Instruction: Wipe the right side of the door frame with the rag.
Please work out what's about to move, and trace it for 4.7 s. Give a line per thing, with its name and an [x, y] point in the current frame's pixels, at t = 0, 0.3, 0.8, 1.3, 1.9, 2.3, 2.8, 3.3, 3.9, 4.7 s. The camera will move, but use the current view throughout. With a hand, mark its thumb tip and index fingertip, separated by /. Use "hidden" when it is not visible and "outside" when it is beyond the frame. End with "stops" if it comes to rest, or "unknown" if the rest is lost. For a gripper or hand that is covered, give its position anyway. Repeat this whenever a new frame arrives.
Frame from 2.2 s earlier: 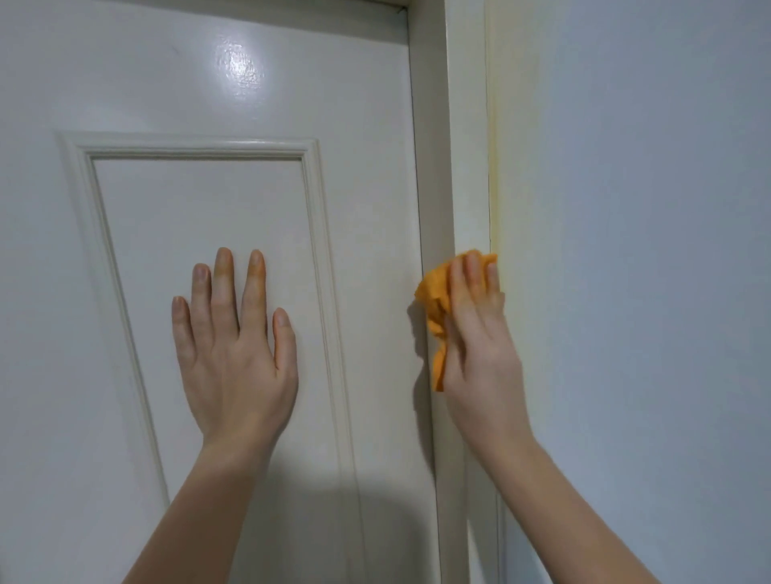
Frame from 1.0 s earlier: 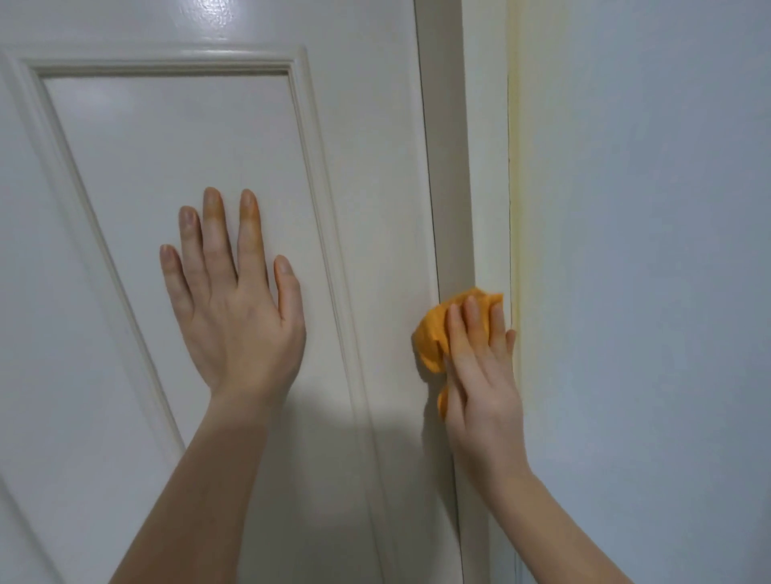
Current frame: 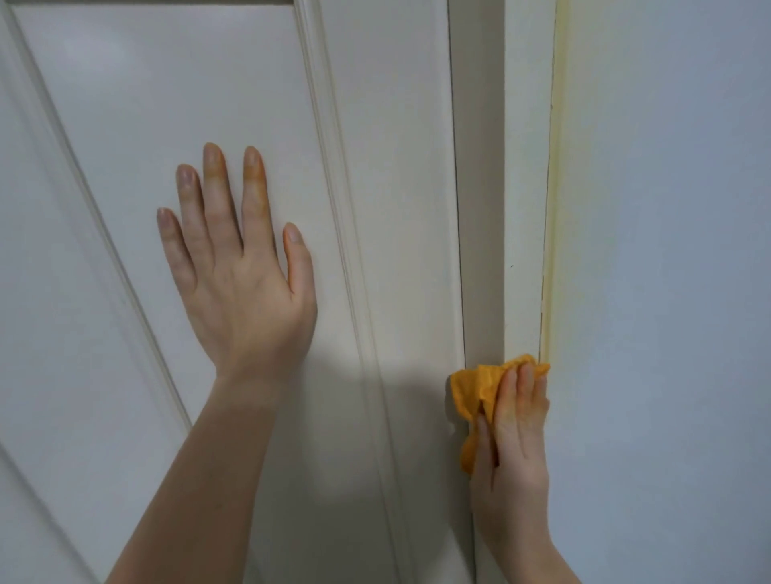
orange rag: [489, 397] [494, 357] [493, 437] [495, 280] outside outside outside outside outside outside
left hand: [276, 225]/[229, 153] [276, 227]/[228, 154] [277, 224]/[228, 152] [278, 225]/[226, 150] [233, 72]/outside [146, 9]/outside [19, 22]/outside [8, 31]/outside [24, 80]/outside outside
right hand: [486, 416]/[517, 368] [498, 379]/[528, 326] [490, 460]/[524, 411] [500, 319]/[525, 253] [503, 75]/outside outside outside outside outside outside

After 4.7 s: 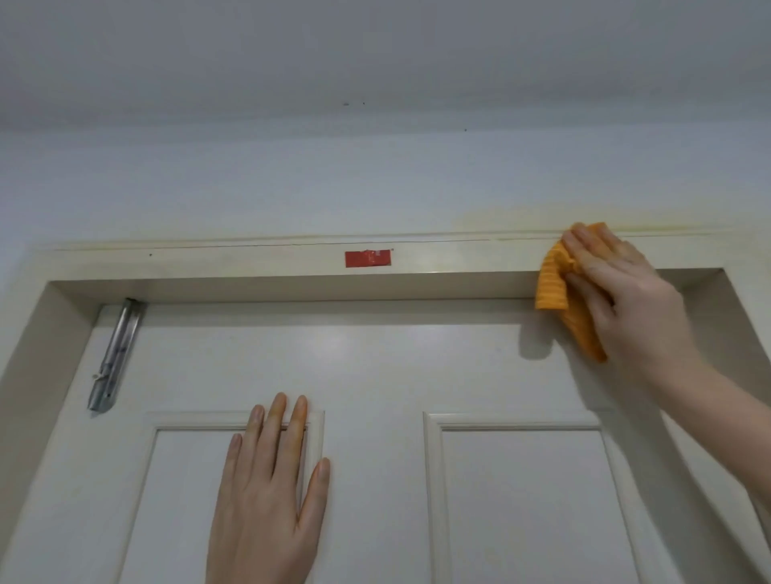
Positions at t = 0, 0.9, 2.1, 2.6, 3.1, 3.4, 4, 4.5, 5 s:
orange rag: [571, 279] [288, 283] [61, 285] outside outside outside outside outside outside
left hand: [321, 461]/[300, 401] [204, 447]/[194, 386] outside outside outside outside outside outside outside
right hand: [573, 274]/[566, 238] [285, 272]/[283, 243] [55, 278]/[41, 250] outside outside/[17, 330] outside outside outside outside

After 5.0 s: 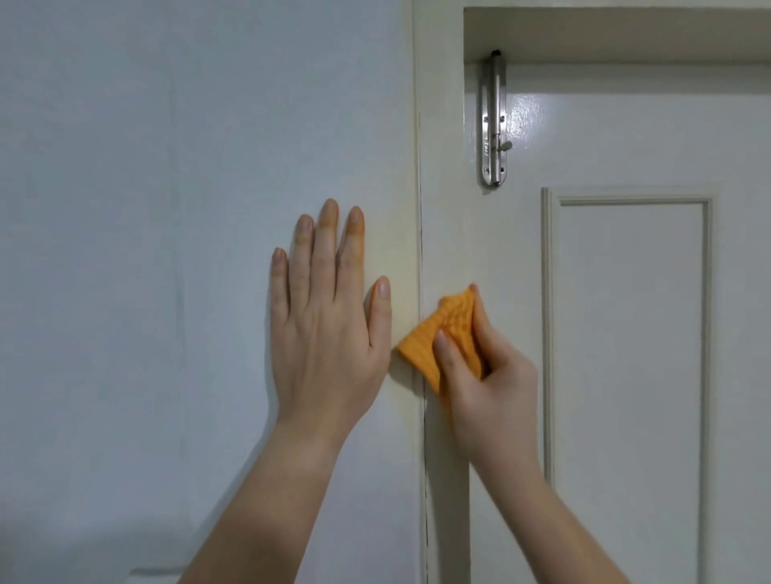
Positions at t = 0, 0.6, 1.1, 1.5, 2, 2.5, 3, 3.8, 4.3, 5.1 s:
orange rag: [442, 341] [428, 101] [421, 20] [570, 19] [700, 27] outside outside outside outside outside
left hand: [375, 281]/[344, 214] [382, 255]/[356, 187] [382, 251]/[356, 182] [435, 235]/[417, 168] [590, 220]/[574, 155] [731, 229]/[697, 178] outside/[765, 178] outside outside outside
right hand: [440, 338]/[471, 287] [437, 94]/[453, 56] [442, 0]/outside outside [731, 6]/outside outside outside outside outside outside

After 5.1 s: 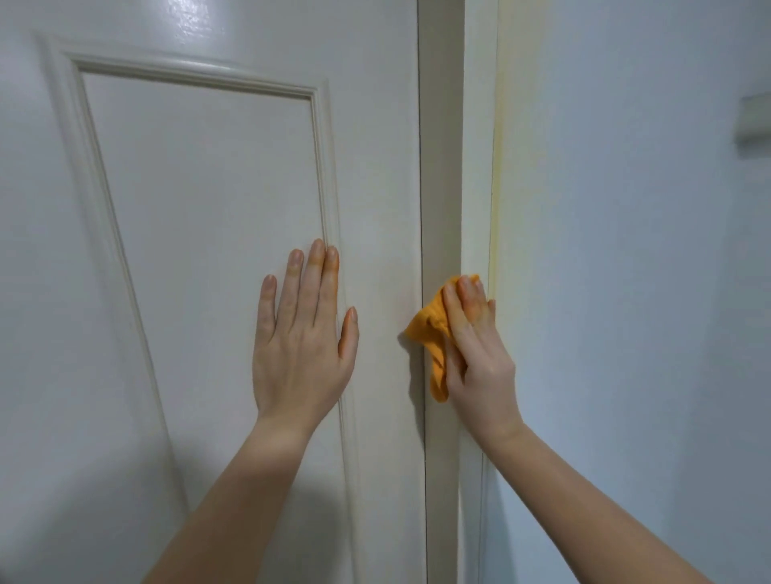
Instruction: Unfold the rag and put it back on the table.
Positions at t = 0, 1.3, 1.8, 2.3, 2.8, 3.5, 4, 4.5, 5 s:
orange rag: [437, 329] outside hidden hidden hidden hidden hidden hidden hidden
left hand: [348, 311]/[322, 253] outside unknown
right hand: [453, 329]/[454, 292] outside unknown

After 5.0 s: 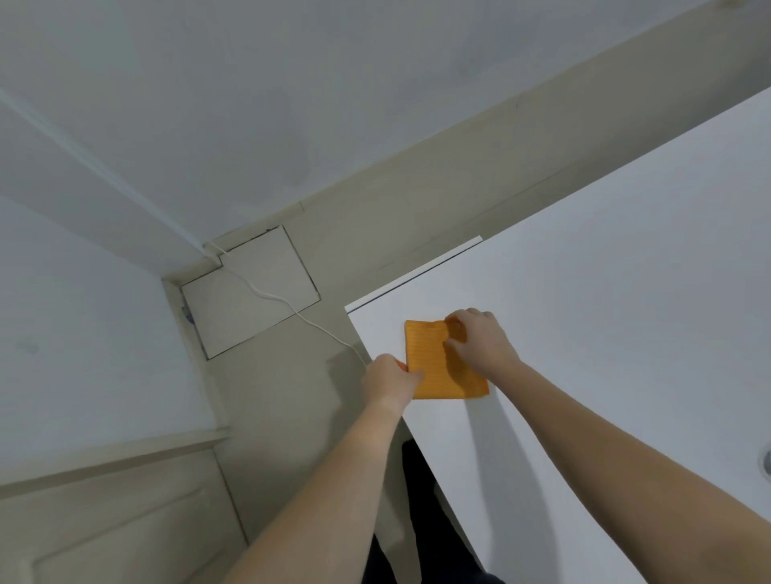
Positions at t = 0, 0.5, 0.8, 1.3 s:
orange rag: [443, 360] [434, 345] [426, 333] [427, 333]
left hand: [418, 369]/[410, 379] [394, 341]/[390, 336] [401, 340]/[393, 310] [409, 357]/[391, 315]
right hand: [448, 339]/[449, 320] [453, 327]/[459, 328] [441, 328]/[443, 307] [425, 347]/[429, 318]

